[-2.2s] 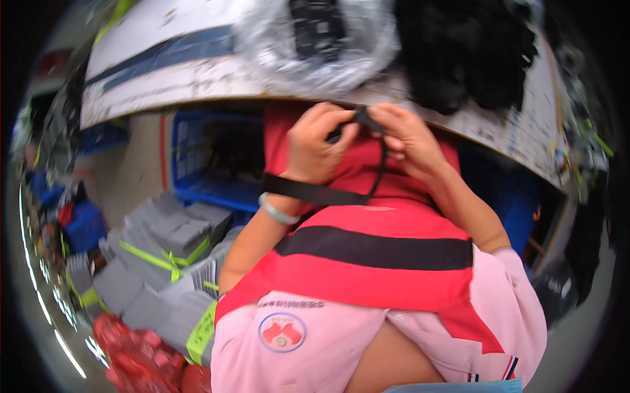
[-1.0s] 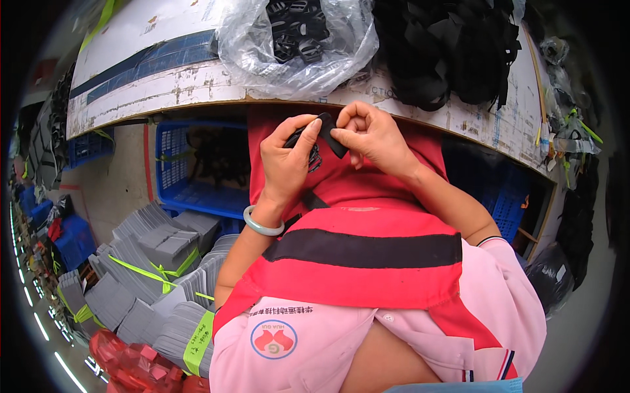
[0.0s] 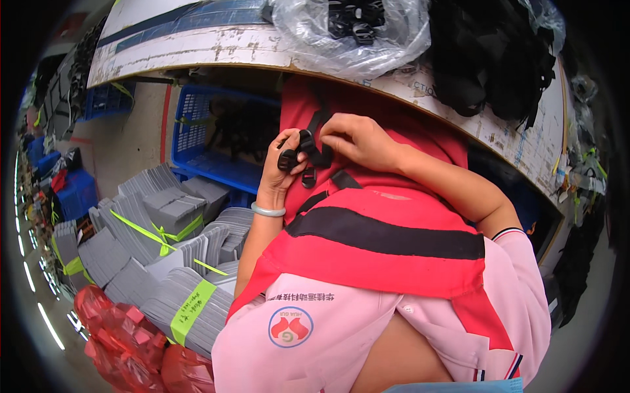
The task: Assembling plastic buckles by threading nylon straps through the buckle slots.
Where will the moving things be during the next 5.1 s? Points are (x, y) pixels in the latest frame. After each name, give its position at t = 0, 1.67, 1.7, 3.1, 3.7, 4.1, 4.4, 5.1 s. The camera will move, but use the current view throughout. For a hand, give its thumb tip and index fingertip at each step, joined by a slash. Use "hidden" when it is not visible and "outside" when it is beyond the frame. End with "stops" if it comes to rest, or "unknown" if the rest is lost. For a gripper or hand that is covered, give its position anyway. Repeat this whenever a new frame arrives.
bunch of black plastic buckles: (288, 160) (334, 138) (336, 142) (355, 129) (343, 132) (344, 133) (339, 121) (340, 128)
black plastic buckle: hidden (362, 143) (364, 140) (377, 120) (362, 100) (363, 97) (370, 97) (364, 100)
black nylon strap: hidden hidden hidden (449, 108) (378, 102) (376, 134) (376, 130) (369, 113)
left hand: (292, 133)/(298, 133) (356, 136)/(356, 139) (354, 129)/(355, 133) (371, 113)/(380, 115) (353, 105)/(361, 108) (360, 115)/(365, 106) (360, 109)/(366, 95) (354, 100)/(357, 99)
right hand: (326, 144)/(325, 139) (370, 145)/(369, 137) (380, 140)/(380, 132) (394, 131)/(390, 127) (380, 105)/(374, 114) (386, 107)/(379, 120) (390, 98)/(380, 111) (385, 117)/(388, 120)

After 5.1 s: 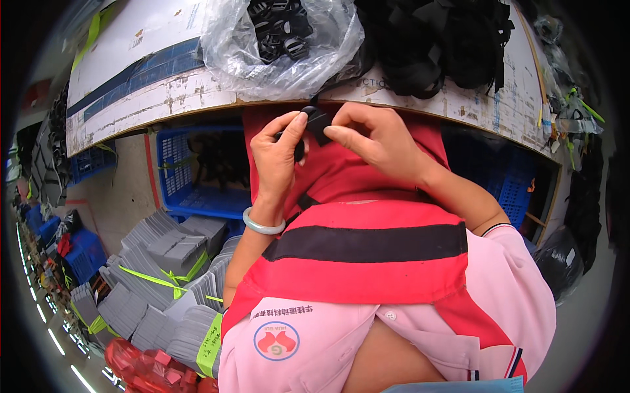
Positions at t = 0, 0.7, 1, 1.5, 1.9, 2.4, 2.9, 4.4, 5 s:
bunch of black plastic buckles: (297, 149) (250, 186) (215, 197) (282, 173) (299, 177) (310, 156) (316, 148) (305, 152) (288, 151)
black plastic buckle: (311, 116) (270, 170) hidden hidden hidden hidden hidden hidden hidden
black nylon strap: (320, 128) (274, 136) hidden hidden hidden hidden hidden hidden hidden
black plastic buckle: hidden hidden hidden (304, 128) (314, 160) (329, 131) (336, 126) (345, 139) (312, 121)
black nylon strap: hidden hidden hidden hidden hidden (376, 31) (367, 56) (357, 138) (339, 159)
left hand: (303, 119)/(307, 115) (255, 164)/(260, 158) (205, 168)/(207, 153) (288, 145)/(296, 138) (308, 146)/(322, 163) (319, 125)/(325, 139) (324, 123)/(335, 123) (327, 140)/(329, 137) (308, 134)/(305, 124)
right hand: (334, 129)/(339, 131) (310, 112)/(309, 122) (297, 152)/(297, 151) (316, 132)/(315, 135) (329, 159)/(320, 151) (382, 53)/(387, 45) (374, 40)/(376, 43) (352, 117)/(351, 127) (330, 121)/(322, 133)

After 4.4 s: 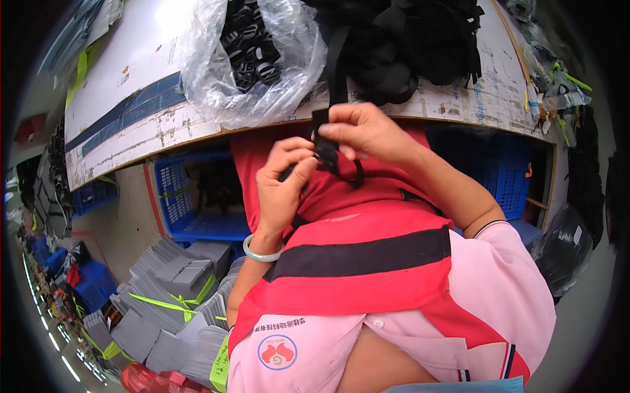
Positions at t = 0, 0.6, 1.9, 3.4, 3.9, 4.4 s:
bunch of black plastic buckles: (287, 172) (272, 173) (263, 173) (268, 176) (263, 184) (207, 223)
black plastic buckle: (324, 155) (290, 142) (282, 144) (282, 150) (284, 165) hidden
black nylon strap: (335, 152) (321, 175) (303, 163) (297, 164) (289, 177) hidden
left hand: (307, 158)/(309, 155) (290, 155)/(285, 145) (282, 156)/(280, 151) (276, 155)/(277, 150) (275, 166)/(276, 159) (209, 207)/(199, 188)
right hand: (326, 133)/(328, 143) (306, 140)/(302, 152) (297, 144)/(296, 142) (297, 158)/(296, 151) (289, 155)/(288, 165) (268, 181)/(264, 178)

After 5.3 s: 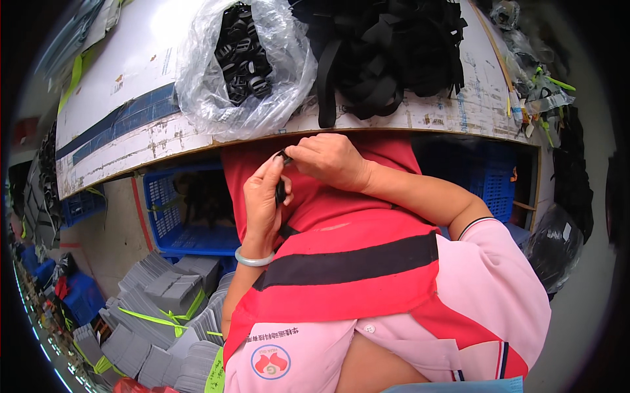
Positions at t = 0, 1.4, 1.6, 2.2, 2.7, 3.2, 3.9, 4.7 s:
bunch of black plastic buckles: (281, 191) (266, 185) (263, 182) (265, 194) (271, 190) (269, 192) (232, 235) (277, 203)
black plastic buckle: (285, 157) (270, 156) (272, 154) (274, 158) (282, 161) (280, 166) hidden hidden
black nylon strap: (326, 84) (298, 179) (301, 175) (288, 177) (292, 177) (289, 179) hidden hidden
left hand: (275, 161)/(289, 162) (275, 167)/(276, 161) (278, 165)/(277, 158) (269, 165)/(278, 155) (274, 165)/(275, 157) (273, 169)/(275, 162) (201, 210)/(229, 188) (276, 174)/(291, 179)
right hand: (298, 162)/(293, 155) (291, 160)/(293, 166) (292, 151)/(293, 160) (286, 159)/(283, 158) (296, 177)/(309, 178) (287, 173)/(300, 177) (267, 205)/(258, 199) (326, 151)/(320, 143)

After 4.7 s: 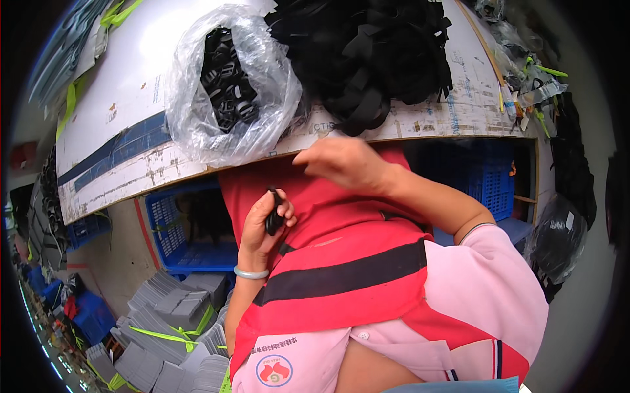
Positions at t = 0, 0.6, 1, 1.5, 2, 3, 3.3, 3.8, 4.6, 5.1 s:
bunch of black plastic buckles: (273, 222) (282, 198) (279, 199) (269, 191) (266, 192) (281, 201) (274, 196) (270, 203) (276, 219) (267, 219)
black plastic buckle: (274, 197) (291, 170) (288, 160) (283, 162) (279, 165) (288, 170) (287, 167) (289, 176) hidden hidden
black nylon strap: hidden (358, 50) (322, 186) (320, 183) (317, 184) (294, 178) (297, 179) (296, 185) hidden hidden
left hand: (270, 195)/(284, 198) (280, 168)/(298, 170) (283, 170)/(287, 161) (284, 173)/(280, 164) (282, 177)/(279, 171) (285, 177)/(286, 170) (287, 176)/(286, 171) (282, 184)/(280, 177) (261, 190)/(281, 187) (262, 189)/(279, 182)
right hand: (316, 170)/(308, 163) (364, 69)/(359, 57) (306, 170)/(303, 173) (293, 157)/(294, 172) (294, 162)/(294, 172) (299, 175)/(294, 172) (298, 174)/(294, 168) (295, 166)/(293, 171) (280, 214)/(268, 207) (288, 174)/(287, 182)

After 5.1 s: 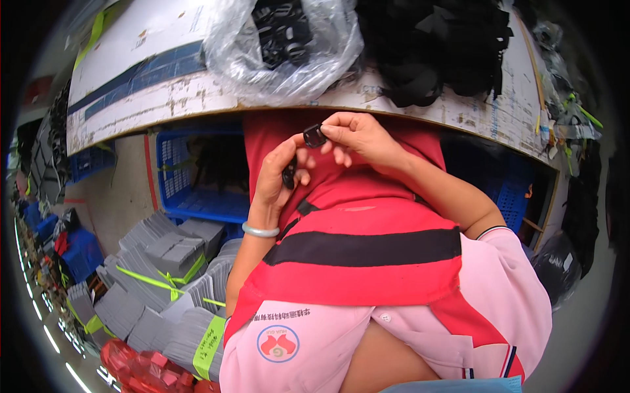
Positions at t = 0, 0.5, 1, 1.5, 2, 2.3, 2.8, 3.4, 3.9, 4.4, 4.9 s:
bunch of black plastic buckles: (289, 175) (295, 166) (308, 170) (309, 170) (314, 170) (315, 167) (302, 153) (303, 153) (308, 159) (307, 168) (302, 163)
black plastic buckle: (314, 136) (305, 135) (323, 146) (325, 145) (328, 139) (328, 127) (322, 124) stops
black nylon strap: hidden hidden (389, 88) (387, 91) (399, 84) (353, 154) (351, 149) (348, 151) (347, 149) (344, 153) (329, 143)
left hand: (291, 142)/(310, 139) (304, 137)/(308, 136) (318, 151)/(321, 150) (319, 150)/(323, 148) (322, 143)/(329, 144) (326, 138)/(332, 130) (320, 136)/(317, 126) (321, 140)/(319, 131) (323, 143)/(323, 132) (308, 135)/(322, 135) (315, 134)/(316, 125)
right hand: (324, 132)/(320, 140) (387, 112)/(388, 105) (382, 91)/(382, 81) (402, 107)/(398, 100) (409, 99)/(409, 93) (354, 148)/(350, 145) (341, 123)/(339, 133) (336, 123)/(330, 109) (331, 122)/(324, 112) (333, 134)/(322, 124) (336, 145)/(333, 134)

